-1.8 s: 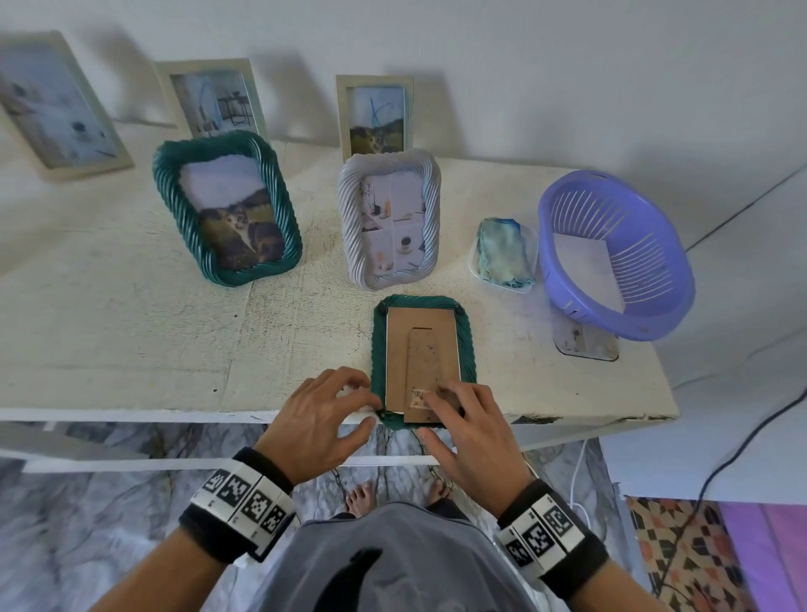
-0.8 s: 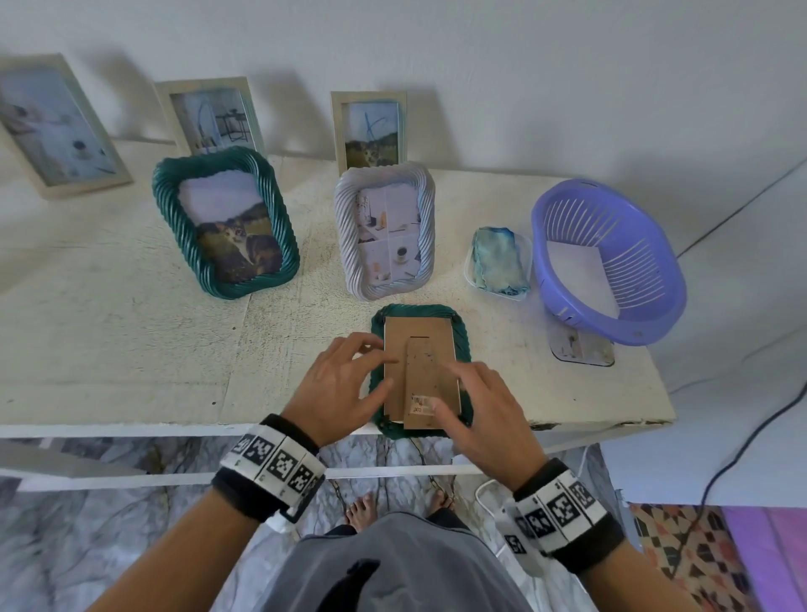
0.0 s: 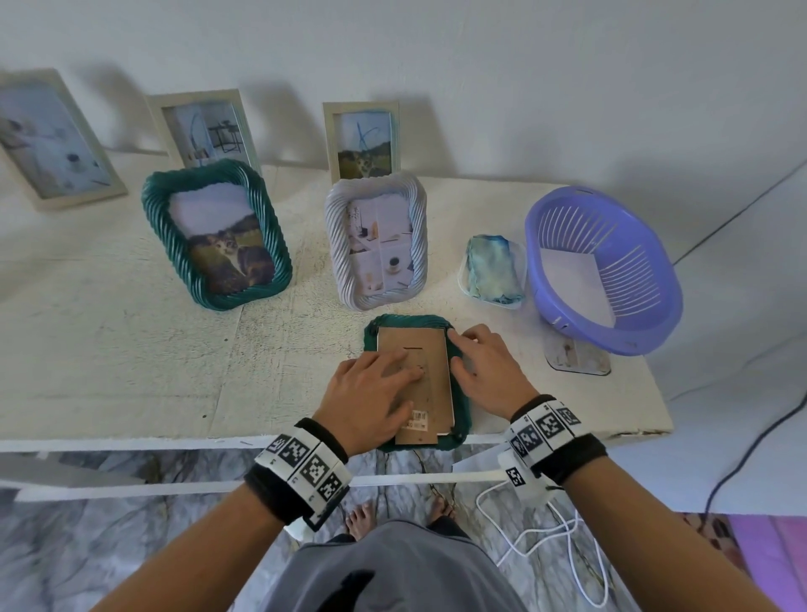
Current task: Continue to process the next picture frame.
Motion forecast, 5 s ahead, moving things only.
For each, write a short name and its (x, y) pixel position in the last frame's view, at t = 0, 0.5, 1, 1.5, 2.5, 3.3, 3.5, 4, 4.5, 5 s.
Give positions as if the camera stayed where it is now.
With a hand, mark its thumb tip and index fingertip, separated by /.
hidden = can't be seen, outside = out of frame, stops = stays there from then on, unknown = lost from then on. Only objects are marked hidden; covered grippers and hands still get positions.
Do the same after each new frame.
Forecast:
green rope-edged frame with collage photo: (416, 381) (417, 380) (416, 381) (416, 380) (414, 381) (413, 372) (408, 377) (398, 394) (395, 389) (395, 388)
blue-stained cleaning cloth: (493, 269) (493, 269) (493, 269) (493, 269) (493, 269) (493, 269) (493, 269) (493, 269) (493, 269) (488, 246)
left hand: (414, 403)/(416, 378) (412, 401)/(415, 379) (410, 401)/(415, 378) (408, 400)/(416, 372) (390, 355)/(382, 328) (351, 293)/(381, 290) (372, 292)/(395, 285) (359, 399)/(349, 348) (365, 432)/(349, 339) (368, 422)/(350, 336)
right hand: (453, 356)/(448, 328) (456, 355)/(446, 329) (460, 355)/(445, 330) (434, 368)/(431, 333) (427, 386)/(423, 352) (383, 379)/(409, 338) (420, 367)/(418, 336) (444, 386)/(443, 370) (457, 295)/(463, 283) (477, 267)/(481, 257)

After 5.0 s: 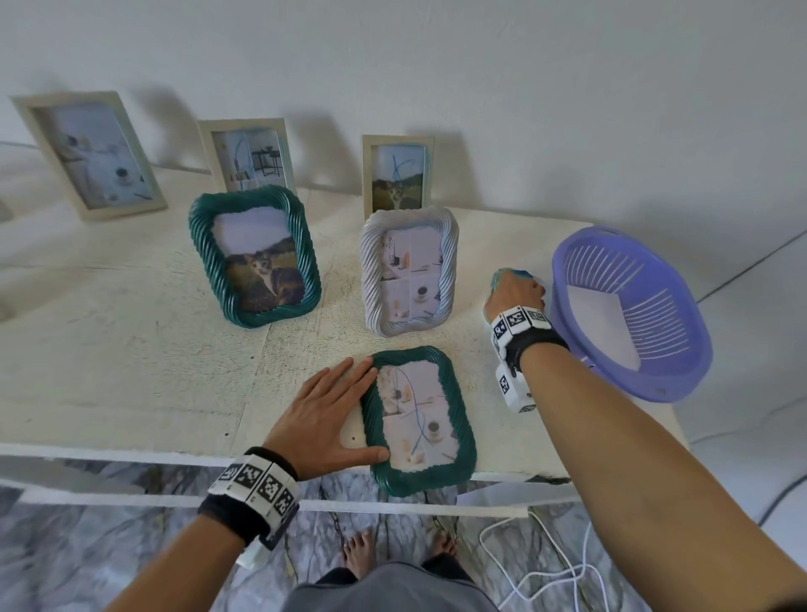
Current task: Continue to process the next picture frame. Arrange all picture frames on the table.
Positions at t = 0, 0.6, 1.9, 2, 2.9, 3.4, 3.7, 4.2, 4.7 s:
blue-stained cleaning cloth: (512, 280) (499, 292) (398, 380) (395, 379) (407, 396) (409, 411) (398, 389) (410, 421) (421, 446)
left hand: (389, 452)/(374, 363) (390, 451)/(375, 363) (388, 453)/(384, 377) stops
right hand: (500, 300)/(504, 290) (509, 291)/(515, 275) (407, 384)/(403, 377) (402, 382)/(399, 374) (409, 398)/(403, 398) (409, 422)/(397, 413) (401, 396)/(394, 391) (414, 429)/(400, 416) (428, 459)/(414, 449)

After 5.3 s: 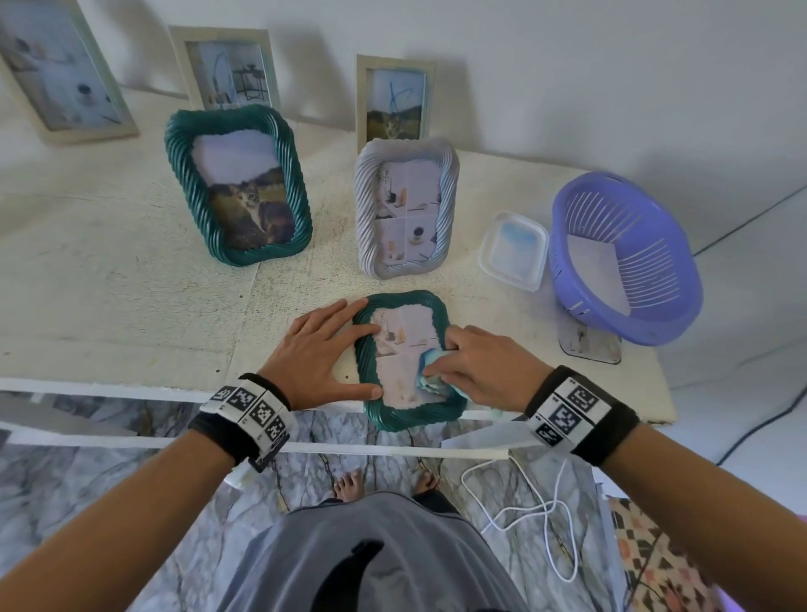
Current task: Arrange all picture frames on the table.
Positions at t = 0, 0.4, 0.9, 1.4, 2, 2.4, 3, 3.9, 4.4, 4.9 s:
green rope-edged frame with collage photo: (409, 360) (407, 360) (408, 360) (409, 360) (414, 361) (414, 357) (416, 358) (424, 350) (448, 327) (490, 318)
blue-stained cleaning cloth: (434, 374) (407, 379) (404, 341) (422, 352) (497, 255) (500, 243) (513, 235) (516, 251) stops
left hand: (381, 389)/(379, 322) (381, 390)/(379, 321) (381, 391)/(380, 321) (381, 391)/(380, 322) (384, 391)/(381, 321) (383, 391)/(380, 320) (385, 389)/(382, 319) (428, 336)/(397, 316) (455, 288)/(425, 277) (475, 302)/(397, 252)
right hand: (440, 373)/(423, 369) (414, 385)/(404, 382) (409, 345)/(397, 338) (429, 351)/(415, 344) (501, 250)/(503, 240) (503, 250)/(512, 234) (481, 253)/(509, 227) (462, 313)/(433, 321) (451, 335)/(449, 305) (538, 269)/(480, 327)

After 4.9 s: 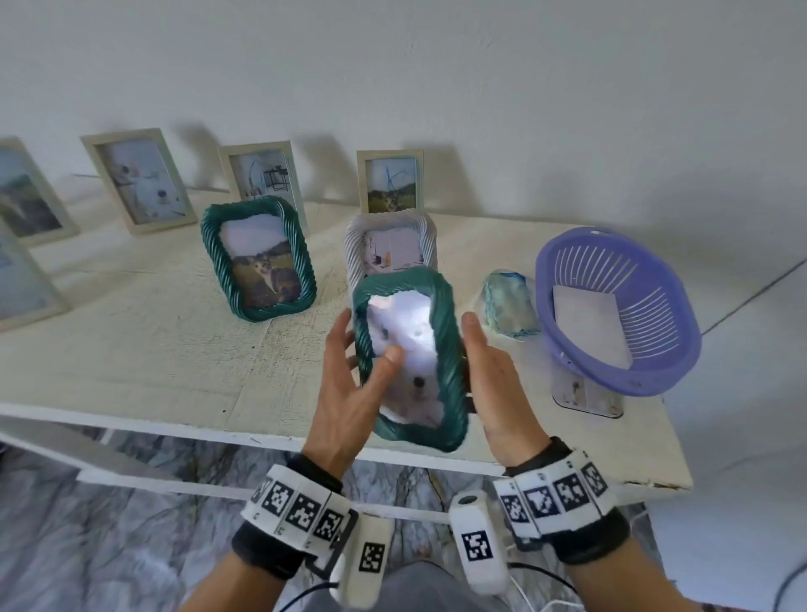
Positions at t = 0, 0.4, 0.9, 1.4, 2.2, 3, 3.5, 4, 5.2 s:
green rope-edged frame with collage photo: (410, 358) (355, 387) (137, 320) (132, 257) (122, 253) stops
light wooden picture frame: (23, 278) (23, 278) (23, 278) (23, 278) (23, 278) outside outside (303, 371) (384, 401)
collage photo print with black shelf: (15, 278) (15, 278) (15, 278) (15, 278) (15, 278) outside (142, 348) (334, 374) hidden
left hand: (397, 344)/(356, 305) (271, 324)/(329, 328) (31, 263)/(111, 287) (49, 210)/(118, 244) (55, 261)/(82, 273) outside (22, 349)/(16, 320) (320, 395)/(278, 331) (349, 390)/(350, 388)
right hand: (460, 315)/(434, 371) (404, 317)/(366, 338) (174, 277)/(182, 279) (120, 223)/(157, 209) (99, 223)/(124, 189) outside (128, 304)/(127, 319) (348, 355)/(340, 357) (432, 390)/(423, 378)

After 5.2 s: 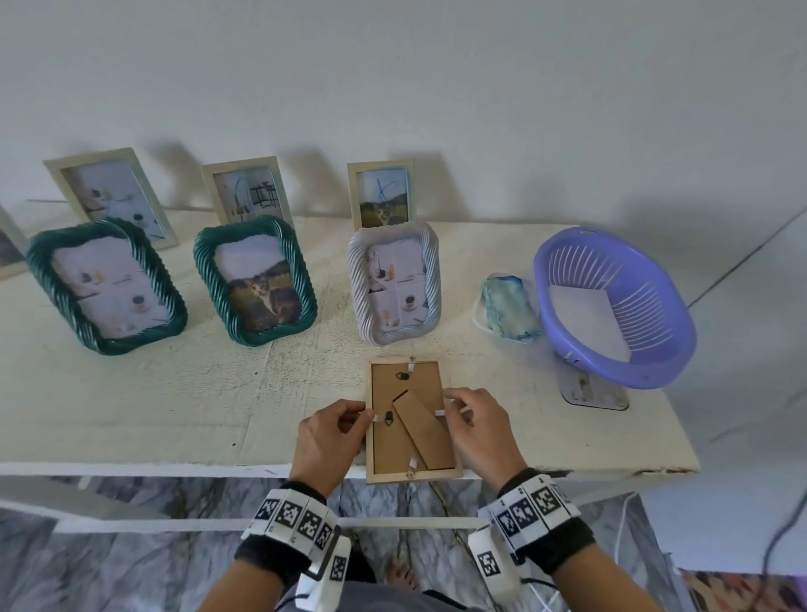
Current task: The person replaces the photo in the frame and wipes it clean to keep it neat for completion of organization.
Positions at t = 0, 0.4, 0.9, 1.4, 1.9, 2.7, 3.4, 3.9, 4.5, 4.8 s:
brown backing board with stand: (411, 418) (411, 418) (411, 418) (411, 418) (411, 418) (411, 418) (411, 418) (411, 418) (408, 418) (425, 408)
left hand: (367, 409)/(366, 406) (380, 411)/(369, 395) (380, 411)/(370, 397) (383, 415)/(371, 396) (380, 406)/(368, 410) (378, 412)/(370, 398) (378, 413)/(369, 396) (380, 413)/(371, 396) (372, 414)/(367, 394) (372, 415)/(368, 394)
right hand: (451, 401)/(440, 389) (454, 415)/(442, 399) (441, 426)/(444, 421) (446, 423)/(449, 411) (448, 422)/(441, 398) (423, 364)/(430, 362) (412, 434)/(428, 440) (406, 478)/(413, 481) (403, 433)/(431, 423) (422, 417)/(451, 410)

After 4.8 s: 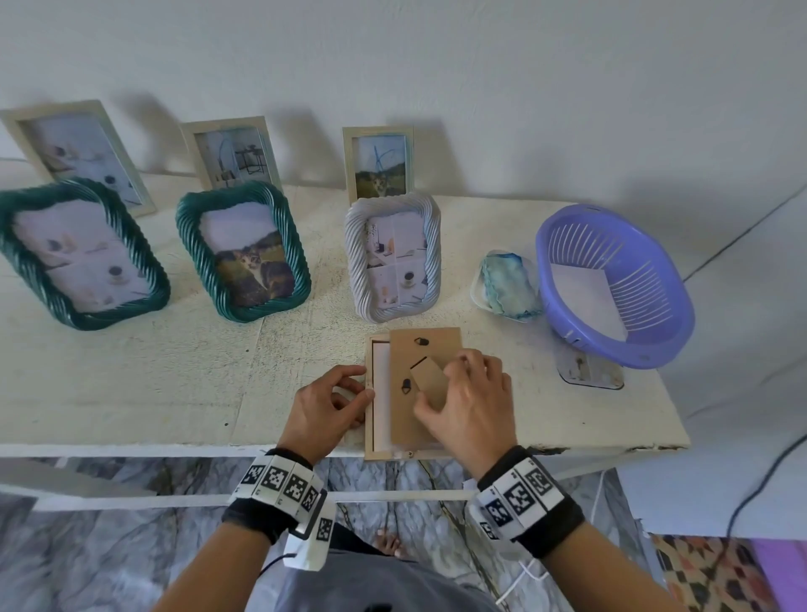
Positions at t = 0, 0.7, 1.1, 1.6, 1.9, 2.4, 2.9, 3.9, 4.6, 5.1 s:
light wooden picture frame: (401, 397) (409, 395) (408, 395) (407, 396) (408, 394) (409, 396) (411, 397) (427, 386) stops
brown backing board with stand: (426, 386) (485, 393) (493, 385) stops
collage photo print with black shelf: (382, 394) (382, 394) (400, 396) (399, 389) (405, 381) (440, 374) (490, 372) (702, 408) (705, 355) (692, 353)
purple plastic basket: (614, 286) (614, 286) (614, 286) (614, 286) (614, 286) (614, 286) (614, 286) (609, 283) (626, 269) (624, 273)
left hand: (369, 393)/(365, 372) (367, 392)/(364, 372) (369, 392)/(367, 373) (369, 393)/(365, 373) (365, 389)/(365, 373) (366, 390)/(364, 375) (364, 388)/(363, 373) (577, 350)/(573, 318) (603, 314)/(581, 293) (601, 327)/(576, 307)
right hand: (421, 395)/(450, 388) (439, 408)/(464, 359) (380, 443)/(403, 350) (376, 438)/(414, 338) (380, 428)/(409, 358) (413, 407)/(430, 377) (517, 399)/(499, 372) (628, 421)/(620, 401) (626, 360)/(612, 349) (624, 361)/(616, 352)

